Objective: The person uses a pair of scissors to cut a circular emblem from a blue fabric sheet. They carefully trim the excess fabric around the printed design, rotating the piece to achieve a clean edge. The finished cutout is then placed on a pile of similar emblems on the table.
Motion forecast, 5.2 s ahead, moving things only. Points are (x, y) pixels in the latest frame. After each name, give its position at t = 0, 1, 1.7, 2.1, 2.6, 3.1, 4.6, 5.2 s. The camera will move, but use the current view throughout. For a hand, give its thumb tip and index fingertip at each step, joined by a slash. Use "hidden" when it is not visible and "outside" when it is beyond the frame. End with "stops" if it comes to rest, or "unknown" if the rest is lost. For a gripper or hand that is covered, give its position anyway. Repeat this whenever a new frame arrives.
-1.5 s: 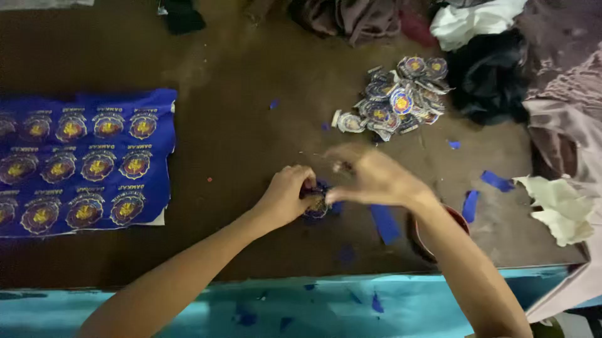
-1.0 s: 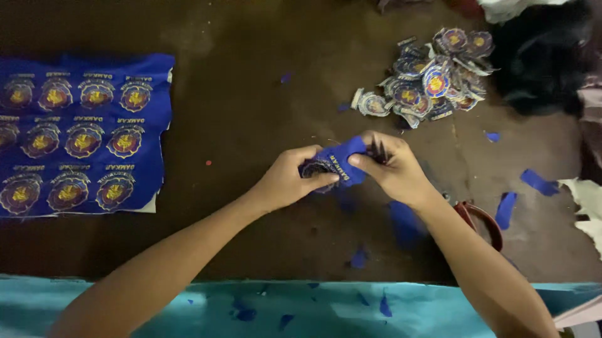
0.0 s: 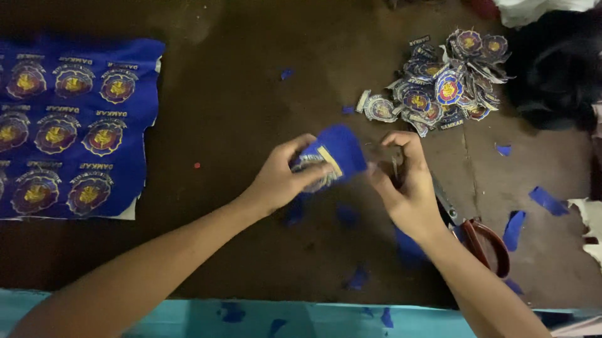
blue fabric piece with embroidered emblem: (328, 160) (308, 151) (321, 158) (323, 159) (324, 160) (318, 165) (323, 164) (323, 167)
small red-handled thread snips: (398, 167) (358, 196) (353, 186) (353, 188) (351, 189) (350, 191) stops
left hand: (332, 174)/(326, 154) (327, 150)/(309, 163) (329, 164)/(328, 164) (329, 167)/(327, 166) (329, 170)/(320, 173) (335, 182)/(329, 177) (332, 183)/(325, 180) (333, 187)/(317, 185)
right hand: (375, 163)/(385, 150) (345, 166)/(345, 197) (354, 173)/(346, 203) (355, 176)/(347, 205) (353, 178)/(351, 209) (350, 180)/(352, 211) (351, 181)/(351, 213) (351, 185)/(356, 214)

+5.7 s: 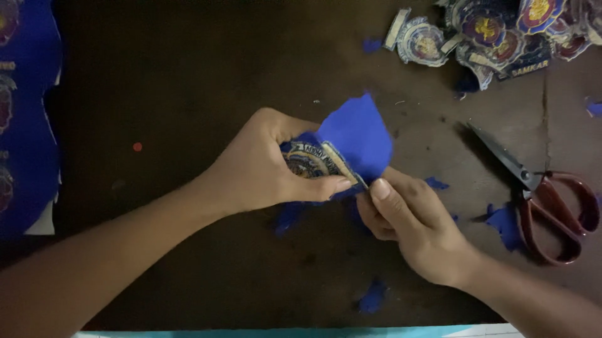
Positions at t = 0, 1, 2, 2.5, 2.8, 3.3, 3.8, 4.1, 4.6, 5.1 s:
blue fabric piece with embroidered emblem: (335, 154) (335, 157) (338, 162) (341, 167) (339, 177) (338, 174) (333, 187) (332, 192) (335, 193) (328, 202)
left hand: (350, 185)/(337, 180) (351, 181)/(344, 170) (351, 171)/(348, 167) (352, 181)/(351, 176) (354, 184)/(356, 181) (352, 167)/(362, 167) (356, 176)/(349, 183) (356, 181)/(357, 185) (351, 174)/(368, 177) (353, 184)/(343, 202)
right hand: (377, 182)/(378, 225) (376, 182)/(355, 206) (375, 183)/(380, 221) (372, 182)/(386, 219) (371, 183)/(383, 220) (374, 179)/(397, 214) (373, 180)/(390, 212) (372, 179)/(395, 210) (372, 177)/(390, 213) (370, 180)/(380, 213)

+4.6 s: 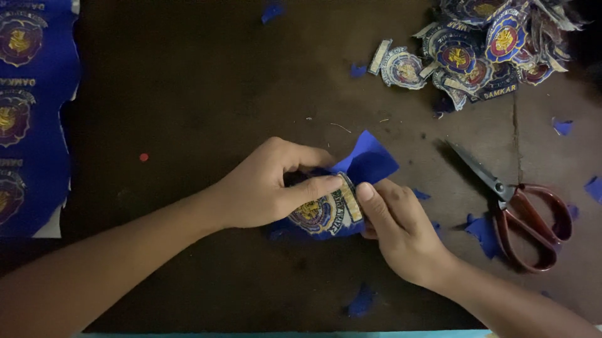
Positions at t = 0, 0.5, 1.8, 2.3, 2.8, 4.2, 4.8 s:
blue fabric piece with embroidered emblem: (327, 200) (321, 208) (311, 225) (309, 216) (374, 146) (273, 71) (276, 90)
small red-handled thread snips: (356, 194) (354, 198) (349, 194) (398, 183) (419, 144) (358, 111) (362, 108)
left hand: (341, 182)/(356, 186) (343, 191)/(335, 208) (340, 201)/(306, 214) (342, 225)/(348, 174) (326, 181)/(351, 108) (296, 96)/(294, 126) (301, 111)/(298, 135)
right hand: (361, 187)/(379, 221) (359, 190)/(370, 221) (355, 187)/(376, 217) (353, 193)/(354, 176) (372, 142)/(384, 155) (360, 96)/(337, 112) (368, 100)/(341, 112)

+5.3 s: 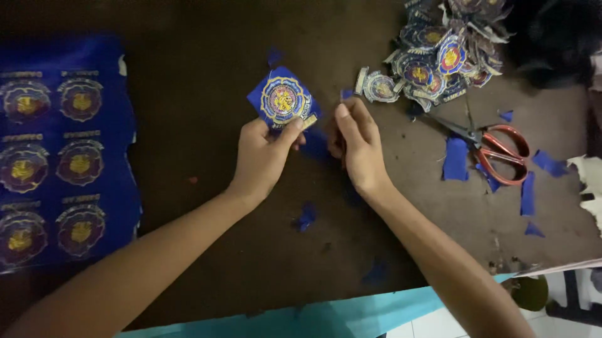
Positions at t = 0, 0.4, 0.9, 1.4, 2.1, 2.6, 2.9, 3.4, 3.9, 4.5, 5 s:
blue fabric piece with embroidered emblem: (283, 100) (281, 101) (288, 108) (283, 104) (285, 110) (283, 111) (281, 111) (281, 111) (284, 114) stops
small red-handled thread snips: (342, 124) (334, 134) (326, 146) stops
left hand: (303, 119)/(303, 135) (311, 118)/(295, 139) (316, 134)/(308, 128) (310, 130)/(303, 132) (313, 133)/(303, 137) (314, 134)/(305, 132) (312, 134)/(303, 135) (312, 132)/(304, 132) (314, 135)/(304, 135) stops
right hand: (342, 106)/(331, 118) (330, 116)/(324, 138) (329, 134)/(322, 158) (326, 136)/(322, 163) stops

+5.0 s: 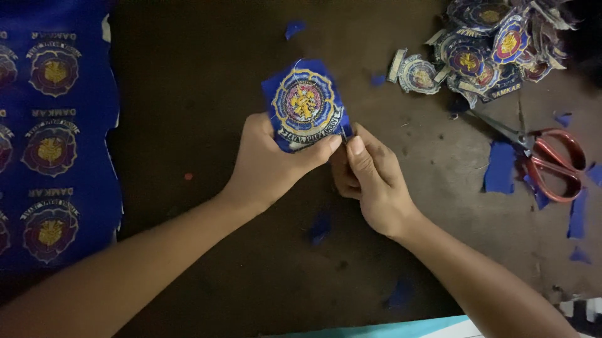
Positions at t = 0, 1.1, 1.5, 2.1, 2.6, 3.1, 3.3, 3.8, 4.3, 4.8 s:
blue fabric piece with embroidered emblem: (304, 105) (300, 83) (284, 62) (322, 95) (330, 112) (331, 115) (334, 118) (334, 119) (336, 120) (338, 123)
small red-handled thread snips: (346, 146) (350, 143) (354, 160) (356, 163) (353, 165) (349, 166) (349, 167) stops
left hand: (338, 135)/(325, 138) (320, 101)/(308, 121) (300, 76)/(289, 72) (323, 109)/(310, 113) (327, 116)/(310, 128) (328, 119)/(324, 119) (330, 123)/(329, 121) (332, 124)/(317, 134) (332, 127)/(320, 133) (336, 131)/(319, 135)
right hand: (351, 140)/(347, 167) (362, 131)/(340, 166) (344, 137)/(332, 156) (351, 151)/(343, 171) (341, 149)/(342, 179) (340, 152)/(343, 182) (342, 155)/(338, 179) (339, 159)/(344, 186) (338, 156)/(337, 182) (337, 155)/(337, 187)

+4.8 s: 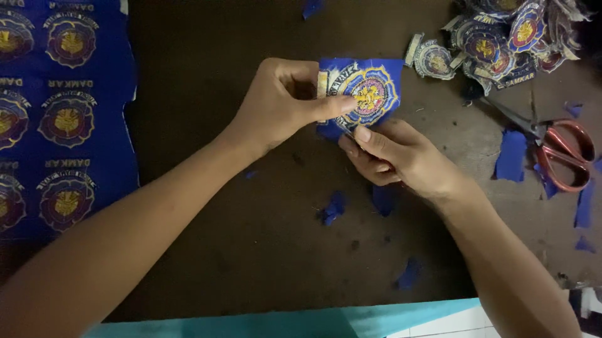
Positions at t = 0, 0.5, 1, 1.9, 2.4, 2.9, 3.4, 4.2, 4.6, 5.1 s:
small red-handled thread snips: (362, 146) (361, 144) (360, 141) (359, 138) (358, 136) stops
left hand: (357, 104)/(339, 109) (354, 103)/(332, 110) (357, 102)/(341, 110) (352, 91)/(346, 104) (355, 94)/(333, 107) (352, 102)/(340, 105) (348, 101)/(342, 102) (360, 103)/(344, 114) (359, 97)/(342, 108) (359, 95)/(342, 105)
right hand: (356, 130)/(352, 164) (356, 131)/(354, 165) (352, 126)/(382, 166) (355, 125)/(351, 159) (358, 123)/(352, 156) (356, 125)/(350, 160) (358, 121)/(350, 161) (355, 123)/(361, 171) (357, 123)/(348, 164) (358, 124)/(348, 162)

